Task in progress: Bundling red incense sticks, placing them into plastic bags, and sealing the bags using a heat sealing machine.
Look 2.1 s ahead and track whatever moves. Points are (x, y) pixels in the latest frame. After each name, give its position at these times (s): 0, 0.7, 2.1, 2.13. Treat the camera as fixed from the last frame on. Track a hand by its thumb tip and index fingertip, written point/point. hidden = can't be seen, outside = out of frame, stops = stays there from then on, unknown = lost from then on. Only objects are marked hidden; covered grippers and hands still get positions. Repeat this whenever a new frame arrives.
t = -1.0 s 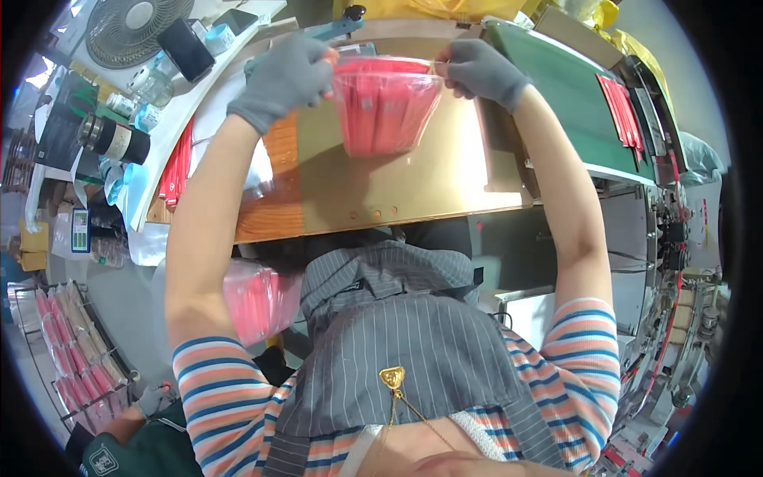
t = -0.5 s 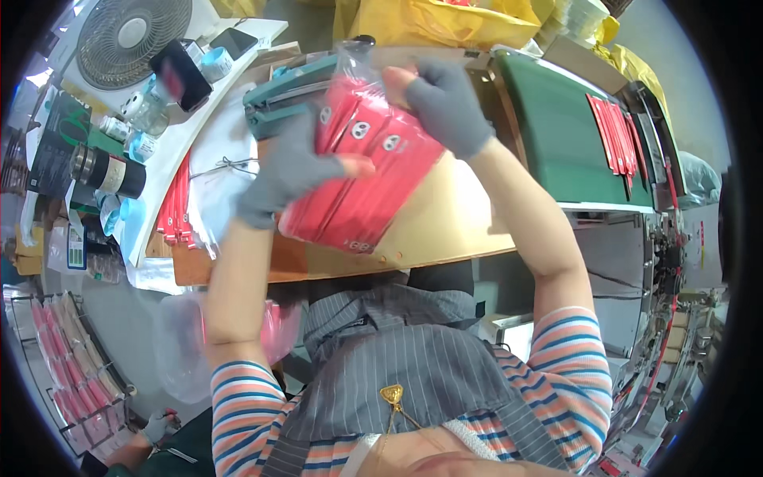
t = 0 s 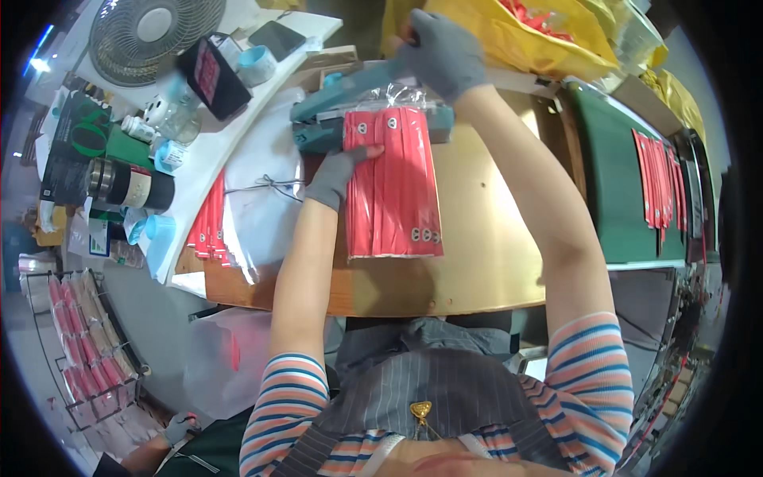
clear bag of red incense packets: (392, 181) (380, 184) (377, 222) (377, 222)
teal heat sealer arm: (358, 86) (374, 103) (394, 104) (394, 104)
empty clear plastic bag: hidden hidden (302, 216) (352, 227)
left hand: (377, 149)/(375, 143) (368, 158)/(364, 151) (310, 202)/(324, 208) (336, 220)/(347, 223)
right hand: (397, 39)/(412, 35) (426, 82)/(442, 76) (458, 262)/(467, 232) (443, 266)/(451, 239)

